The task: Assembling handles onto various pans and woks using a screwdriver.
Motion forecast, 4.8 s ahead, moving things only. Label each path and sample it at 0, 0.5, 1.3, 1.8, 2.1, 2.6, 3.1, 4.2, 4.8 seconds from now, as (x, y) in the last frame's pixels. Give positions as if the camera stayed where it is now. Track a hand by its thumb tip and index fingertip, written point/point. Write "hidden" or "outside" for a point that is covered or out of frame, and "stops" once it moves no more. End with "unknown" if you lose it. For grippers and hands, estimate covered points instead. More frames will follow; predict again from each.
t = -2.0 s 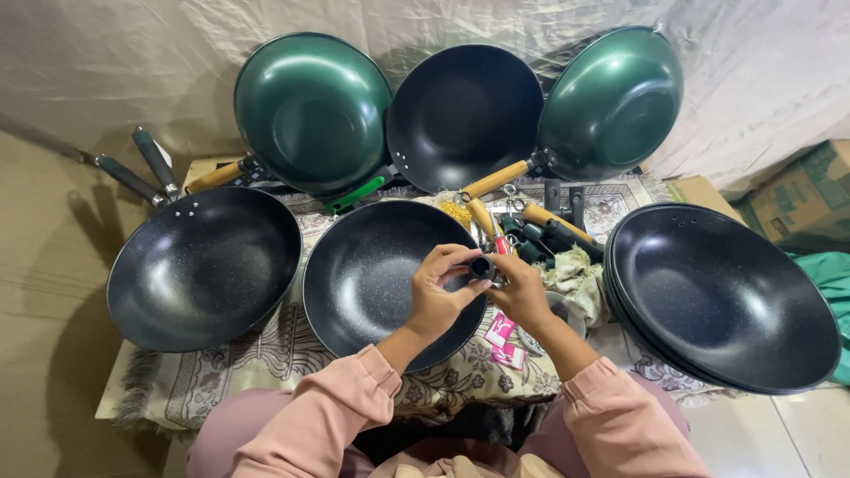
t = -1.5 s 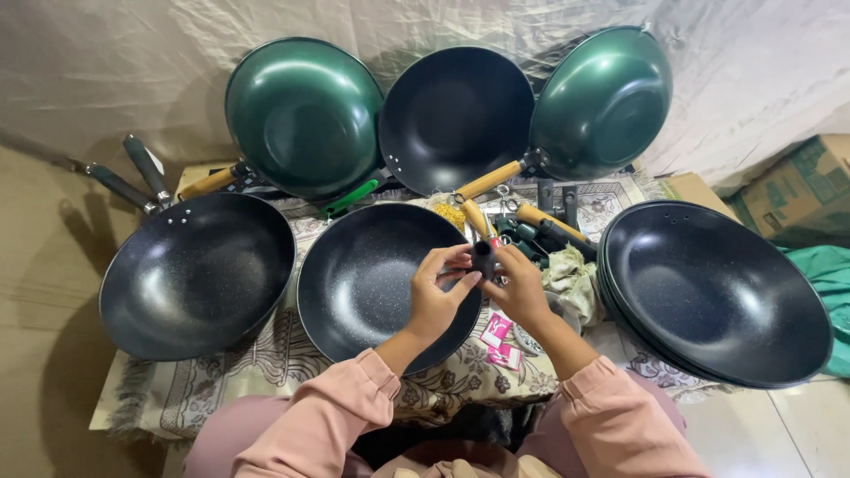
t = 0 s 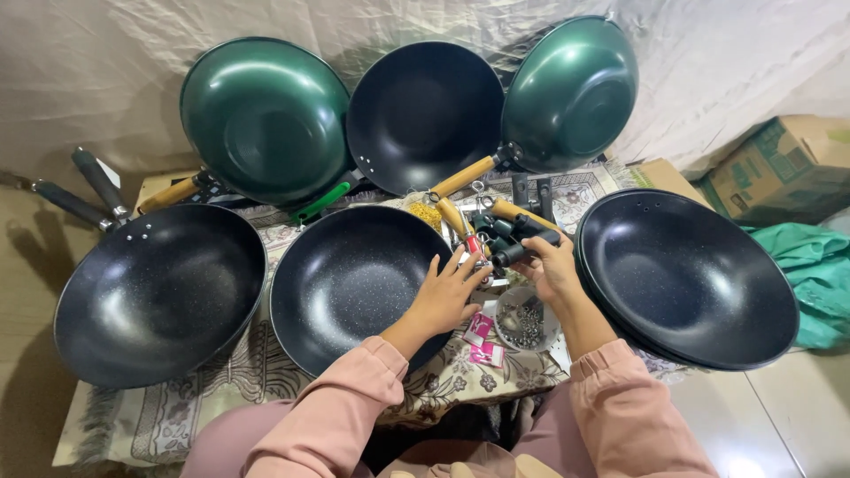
black handle grip: (526, 247) (528, 246) (526, 247) (521, 250) (513, 258) (513, 260) (514, 267) (524, 269) (524, 269)
left hand: (478, 308)/(490, 268) (473, 295)/(483, 268) (472, 293)/(483, 267) (472, 294)/(483, 268) (474, 294)/(479, 259) (471, 301)/(484, 262) (472, 304)/(486, 266) (492, 237)/(493, 213) (489, 236)/(489, 224)
right hand: (524, 237)/(554, 228) (518, 236)/(560, 225) (515, 238)/(558, 232) (508, 245)/(541, 232) (522, 242)/(533, 239) (535, 245)/(542, 250) (528, 253)/(538, 262) (516, 250)/(520, 242) (517, 247)/(518, 235)

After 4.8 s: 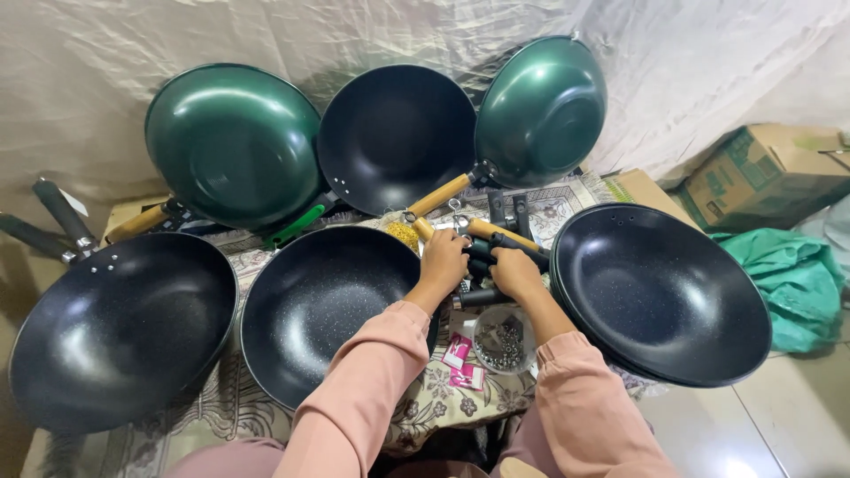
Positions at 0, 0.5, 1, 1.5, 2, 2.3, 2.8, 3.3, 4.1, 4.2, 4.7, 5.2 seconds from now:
long eye bolt with green end cap: (479, 248) (476, 249) (438, 258) (401, 281) (404, 276) (417, 281) (402, 295) (388, 274) (421, 309) (420, 312) (438, 296) (464, 295)
left hand: (467, 258)/(467, 246) (464, 255)/(462, 253) (433, 265)/(405, 246) (401, 283)/(392, 270) (388, 278)/(386, 266) (410, 298)/(400, 277) (420, 296)/(421, 282) (396, 284)/(391, 267) (407, 317)/(424, 294) (407, 320)/(422, 298) (397, 309)/(399, 290) (411, 286)/(404, 291)
right hand: (495, 268)/(495, 256) (490, 264)/(493, 255) (455, 262)/(453, 254) (433, 284)/(426, 275) (441, 284)/(434, 281) (440, 284)/(431, 290) (427, 298)/(421, 303) (416, 315)/(413, 318) (441, 293)/(438, 285) (439, 303)/(435, 289) (462, 284)/(458, 278) (490, 288)/(486, 281)

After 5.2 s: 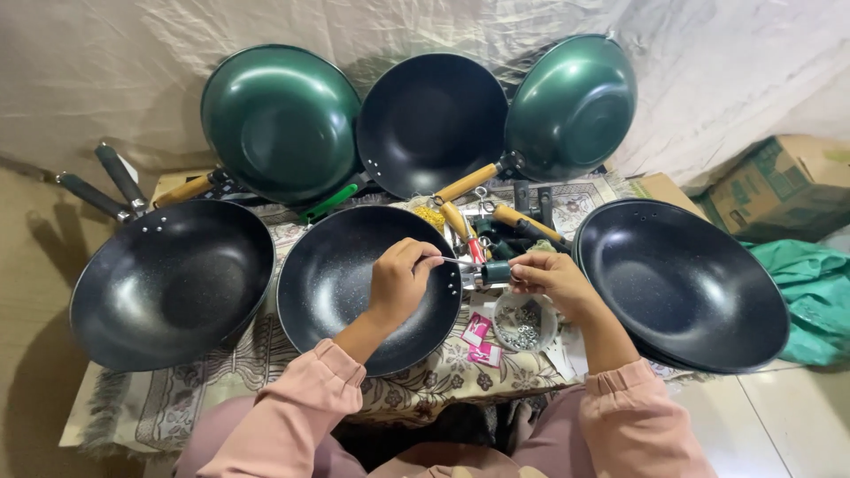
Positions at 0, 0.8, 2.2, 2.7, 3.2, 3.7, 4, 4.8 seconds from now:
black handle grip: hidden (523, 273) (516, 260) stops
long eye bolt with green end cap: (491, 271) (580, 244) (592, 253) (588, 253) (583, 251) (595, 249) (583, 249) (571, 248)
left hand: (444, 255)/(437, 259) (505, 293)/(502, 261) (499, 279)/(491, 260) stops
right hand: (515, 269)/(511, 263) (608, 237)/(604, 238) (648, 246)/(642, 248) (648, 245)/(640, 247) (641, 241)/(635, 244) (656, 240)/(650, 242) (644, 236)/(637, 238) (625, 223)/(618, 229)

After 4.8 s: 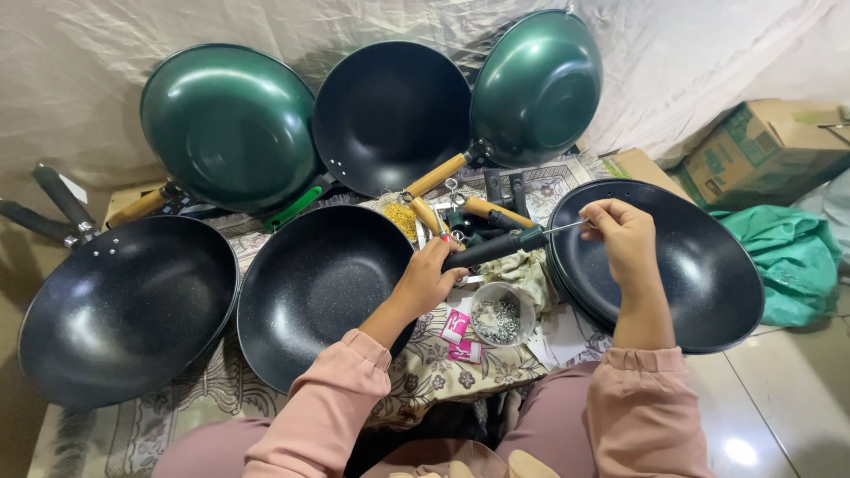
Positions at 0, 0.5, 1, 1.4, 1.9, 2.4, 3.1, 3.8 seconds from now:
long eye bolt with green end cap: (539, 235) (532, 232) (525, 235) (525, 233) (519, 232) (518, 232) (526, 230) (526, 227)
right hand: (590, 206)/(584, 212) (594, 200)/(573, 214) (531, 223)/(537, 214) (523, 238)/(533, 197) (486, 249)/(535, 214) (484, 251)/(534, 215) (483, 255)/(542, 210) (577, 217)/(570, 185)

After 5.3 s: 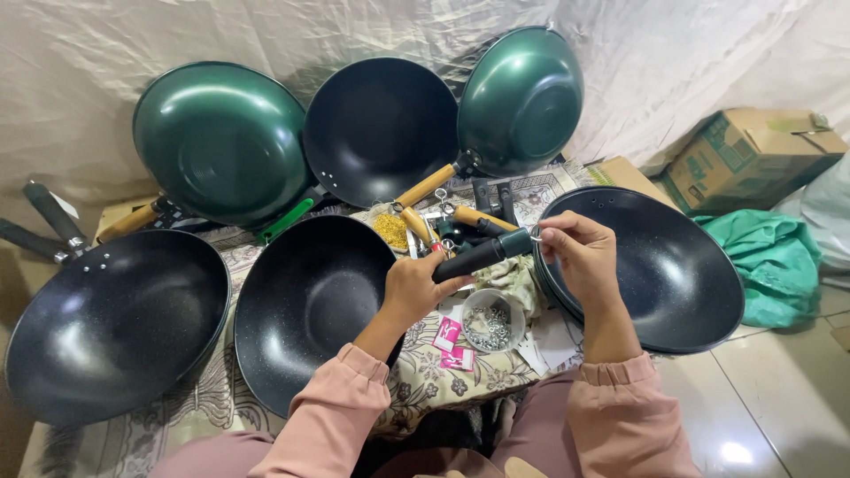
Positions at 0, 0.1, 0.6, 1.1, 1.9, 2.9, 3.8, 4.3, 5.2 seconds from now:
black handle grip: (467, 260) (466, 260) (466, 262) (466, 261) (468, 266) (466, 273) (443, 259) stops
long eye bolt with green end cap: (518, 242) (515, 243) (514, 245) (515, 242) (517, 247) (519, 255) (495, 230) stops
left hand: (473, 279)/(440, 275) (472, 280)/(440, 274) (471, 280)/(439, 275) (473, 280)/(441, 274) (476, 289)/(443, 278) (473, 294)/(440, 287) (456, 280)/(429, 282) stops
right hand: (543, 231)/(541, 220) (545, 234)/(545, 221) (538, 234)/(536, 222) (541, 230)/(535, 224) (539, 237)/(536, 225) (550, 258)/(537, 231) (512, 219)/(511, 210) (499, 205)/(511, 188) (513, 214)/(509, 200)

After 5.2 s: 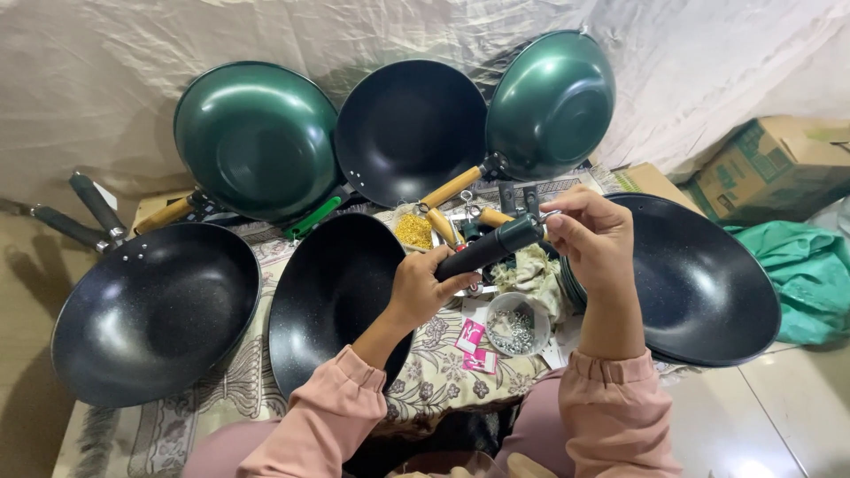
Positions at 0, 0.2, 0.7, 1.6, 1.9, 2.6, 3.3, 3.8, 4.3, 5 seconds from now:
long eye bolt with green end cap: (523, 231) (525, 231) (526, 233) (533, 243) (535, 249) (533, 242) stops
right hand: (550, 216)/(545, 202) (544, 218)/(543, 206) (536, 216)/(538, 205) (566, 243)/(559, 216) (566, 257)/(555, 229) (550, 248)/(550, 220) (541, 221)/(544, 210) (554, 245)/(552, 210) (560, 247)/(554, 222) (562, 243)/(558, 223)

